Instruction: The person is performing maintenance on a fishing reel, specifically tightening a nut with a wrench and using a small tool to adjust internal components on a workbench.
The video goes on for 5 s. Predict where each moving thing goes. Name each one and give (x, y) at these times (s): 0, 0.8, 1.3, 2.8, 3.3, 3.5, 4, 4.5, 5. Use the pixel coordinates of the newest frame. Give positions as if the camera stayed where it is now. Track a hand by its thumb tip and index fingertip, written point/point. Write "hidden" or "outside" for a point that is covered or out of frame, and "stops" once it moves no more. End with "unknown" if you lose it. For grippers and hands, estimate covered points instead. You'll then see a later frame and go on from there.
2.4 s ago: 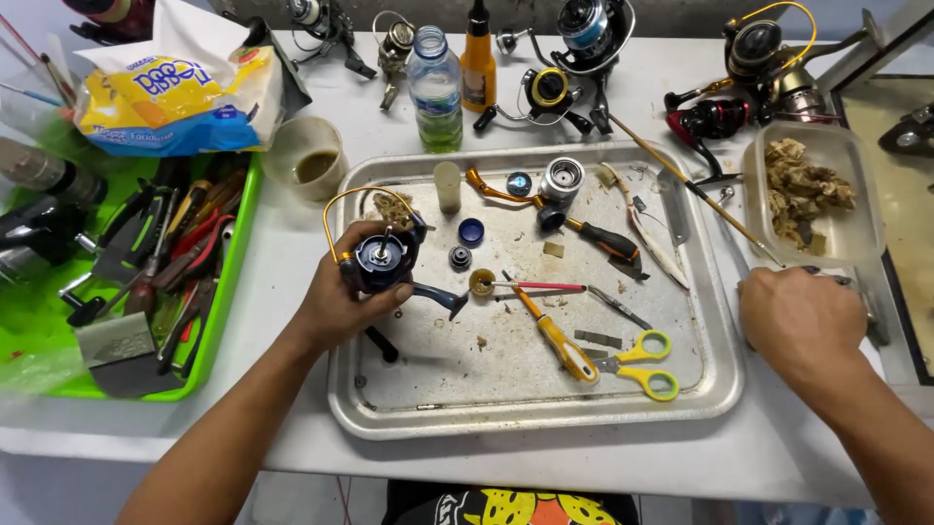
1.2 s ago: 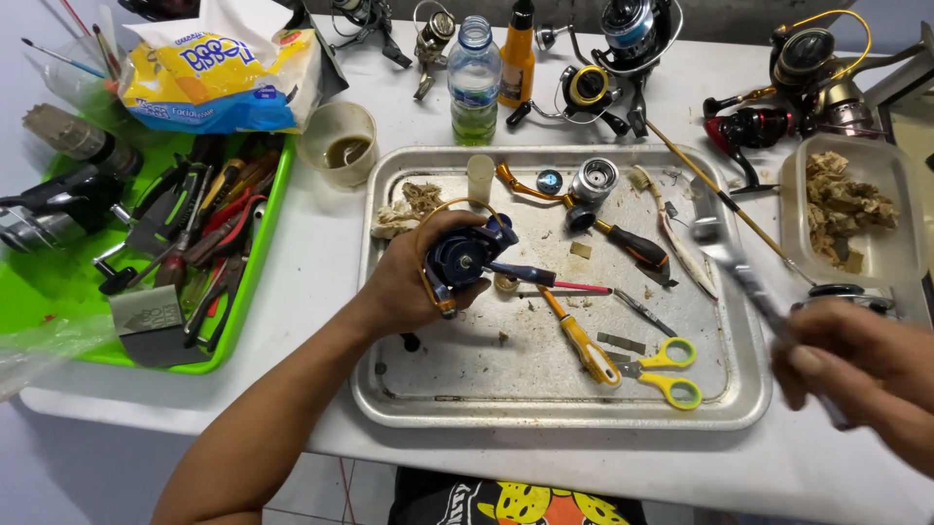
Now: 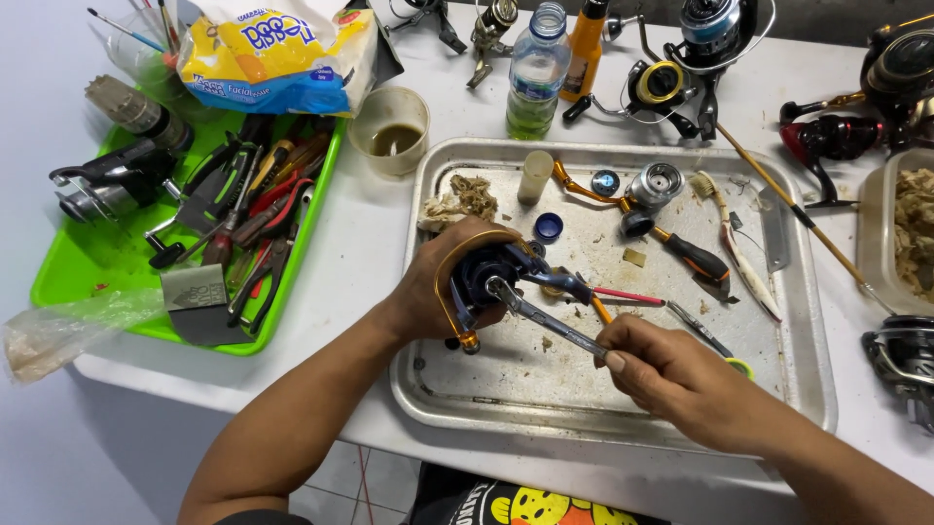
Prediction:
dark blue fishing reel with gold bail: (492, 280) (505, 299) (486, 289) (497, 276) stops
silver offset ring wrench: (572, 332) (588, 342) (572, 342) (586, 331) (619, 323) (612, 333) (599, 346) (596, 345) (588, 344)
left hand: (509, 300)/(509, 238) (511, 323)/(534, 269) (503, 303)/(515, 250) (504, 305)/(526, 248) (503, 301)/(525, 245) (502, 302)/(523, 244) (505, 302)/(524, 247) (506, 312)/(526, 253) (498, 298)/(517, 239)
right hand: (609, 358)/(608, 379) (636, 354)/(630, 373) (605, 362)/(601, 380) (626, 353)/(621, 374) (661, 357)/(645, 366) (656, 363)/(641, 375) (646, 371)/(635, 389) (643, 373)/(630, 390) (630, 365)/(622, 385)

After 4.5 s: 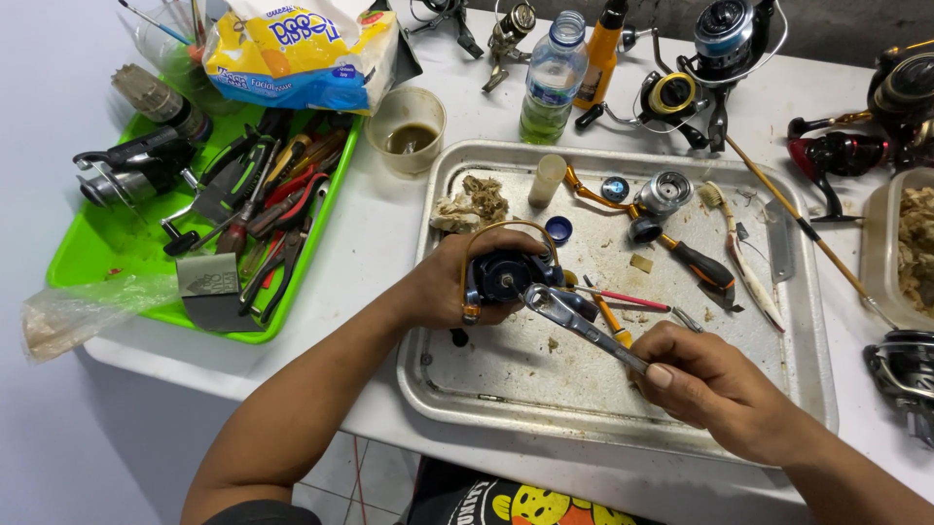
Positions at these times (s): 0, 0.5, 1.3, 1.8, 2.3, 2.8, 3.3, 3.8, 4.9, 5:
dark blue fishing reel with gold bail: (506, 277) (504, 270) (507, 291) (511, 305) (508, 289) (509, 289) (504, 275) (485, 213) (556, 244) (559, 250)
silver offset ring wrench: (606, 343) (597, 342) (586, 336) (591, 343) (594, 344) (621, 341) (623, 327) (582, 365) (576, 380) (576, 380)
left hand: (519, 306)/(541, 249) (510, 293)/(532, 236) (516, 314)/(543, 266) (511, 330)/(549, 290) (511, 322)/(543, 272) (513, 317)/(543, 268) (511, 301)/(536, 248) (470, 220)/(488, 184) (514, 238)/(558, 184) (513, 232)/(562, 181)
right hand: (652, 371)/(637, 388) (639, 363)/(629, 384) (620, 355)/(611, 369) (629, 356)/(618, 375) (632, 357)/(619, 379) (663, 362)/(636, 378) (665, 358)/(643, 375) (622, 380)/(618, 375) (671, 235)/(625, 239) (676, 234)/(629, 240)

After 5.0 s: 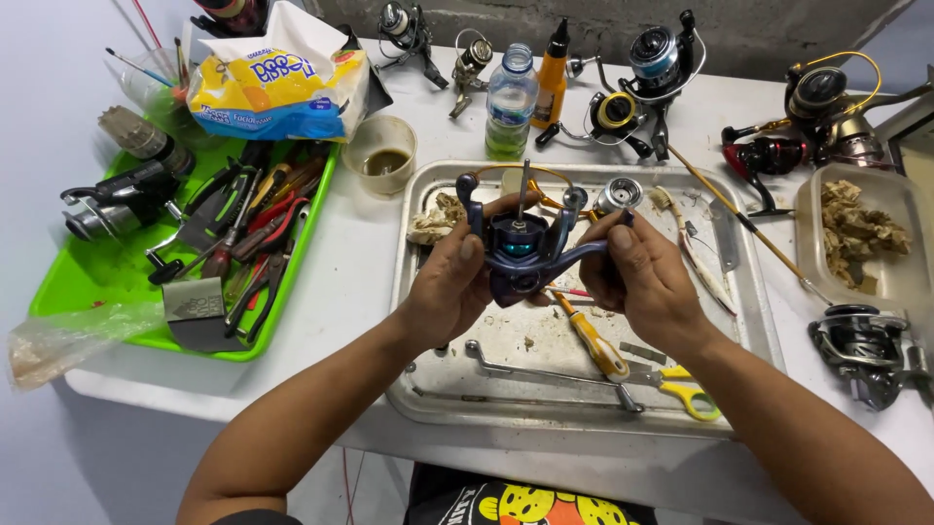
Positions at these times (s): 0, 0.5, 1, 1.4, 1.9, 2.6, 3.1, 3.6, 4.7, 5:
left hand: (477, 232)/(519, 188) (464, 216)/(496, 199) (494, 246)/(500, 204) (509, 259)/(507, 208) (488, 240)/(483, 200) (474, 234)/(486, 205) (494, 242)/(502, 210) (518, 269)/(514, 217) (467, 231)/(490, 202) (481, 238)/(496, 207)
right hand: (621, 227)/(583, 236) (622, 231)/(586, 244) (618, 232)/(587, 236) (614, 235)/(585, 240) stops

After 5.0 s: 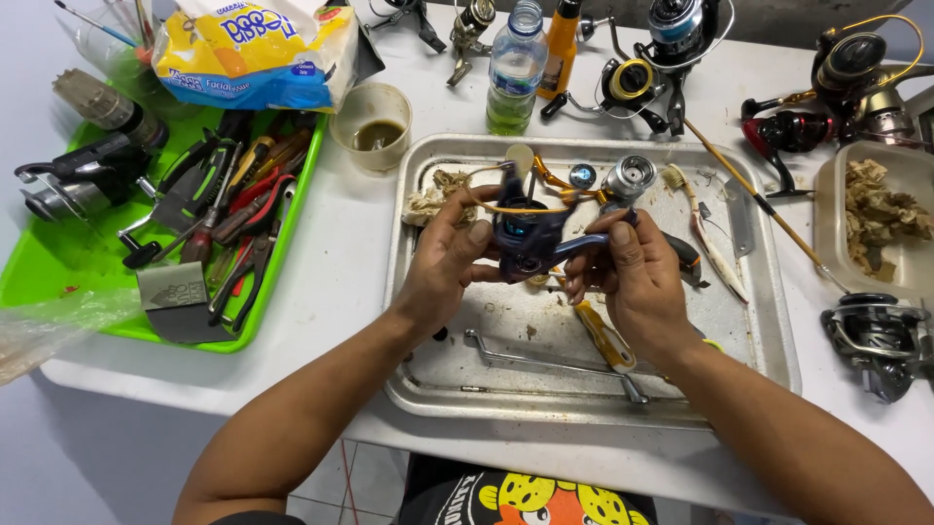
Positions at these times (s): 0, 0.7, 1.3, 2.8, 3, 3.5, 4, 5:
left hand: (482, 225)/(499, 188) (483, 228)/(490, 174) (474, 227)/(496, 186) (473, 236)/(489, 181) (473, 235)/(490, 181) (498, 240)/(502, 188) (520, 267)/(510, 200) (473, 226)/(500, 183)

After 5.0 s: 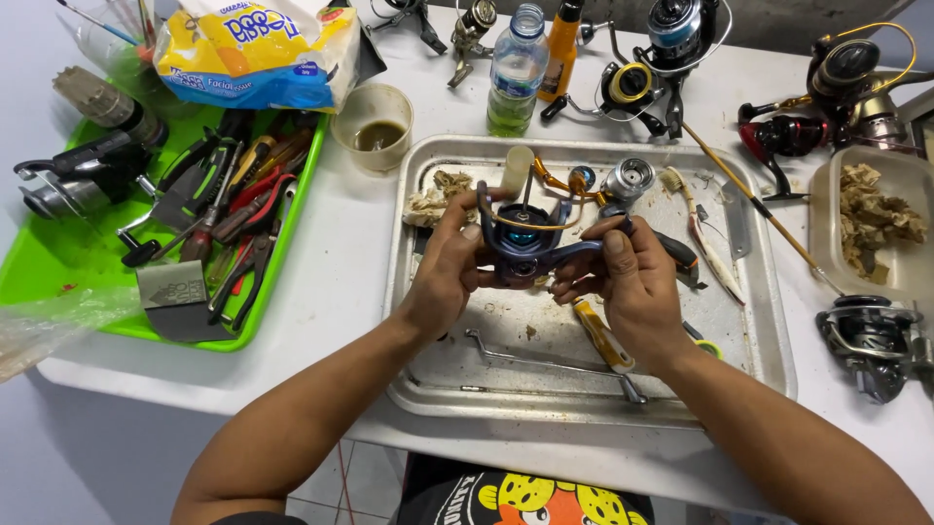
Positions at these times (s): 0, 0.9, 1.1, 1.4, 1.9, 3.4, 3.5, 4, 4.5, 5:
dark blue fishing reel with gold bail: (522, 242) (519, 238) (521, 246) (522, 241) (525, 226) (472, 221) (468, 218) (469, 221) (472, 222) (523, 264)
small pink-handled brush: hidden hidden hidden hidden hidden (656, 230) (623, 224) (572, 259) (582, 252) (668, 343)
left hand: (475, 227)/(501, 185) (510, 253)/(501, 186) (482, 233)/(481, 181) (476, 233)/(478, 175) (498, 264)/(506, 186) (477, 234)/(474, 201) (469, 226)/(470, 193) (473, 237)/(475, 198) (478, 240)/(477, 198) (533, 292)/(521, 247)
right hand: (616, 237)/(589, 238) (612, 238)/(584, 240) (615, 239)/(586, 240) (617, 235)/(589, 236) (611, 244)/(588, 235) (634, 246)/(621, 231) (607, 239)/(589, 231) (559, 267)/(543, 258) (570, 256)/(554, 251) (635, 329)/(635, 313)

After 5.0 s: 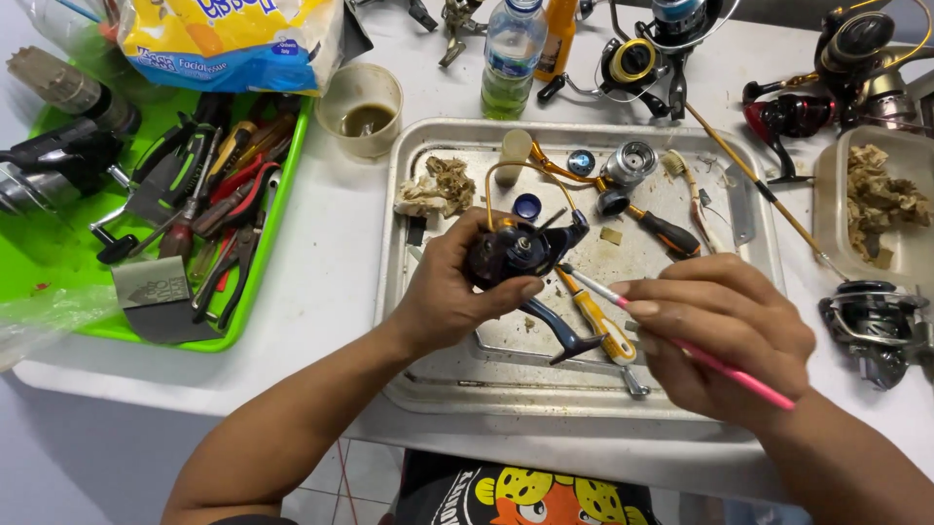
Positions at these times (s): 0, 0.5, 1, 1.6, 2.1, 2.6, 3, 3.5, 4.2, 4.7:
dark blue fishing reel with gold bail: (522, 257) (521, 268) (524, 275) (532, 283) (543, 301) (540, 305) (537, 305) (531, 288) stops
small pink-handled brush: (679, 341) (628, 330) (631, 338) (653, 333) (667, 346) (668, 331) (670, 330) (662, 340) (643, 346) (649, 341)
left hand: (534, 286)/(520, 238) (544, 304)/(526, 243) (550, 313)/(535, 244) (551, 316)/(545, 248) (551, 340)/(550, 258) (551, 340)/(553, 265) (548, 336)/(548, 260) (542, 327)/(539, 250) (540, 315)/(537, 248) (535, 317)/(539, 250)
right hand: (643, 326)/(643, 309) (603, 311)/(592, 301) (601, 315)/(585, 299) (622, 316)/(610, 301) (620, 340)/(610, 328) (629, 328)/(614, 318) (628, 324)/(618, 315) (617, 337)/(610, 321) (606, 339)/(598, 322) (616, 323)/(600, 306)

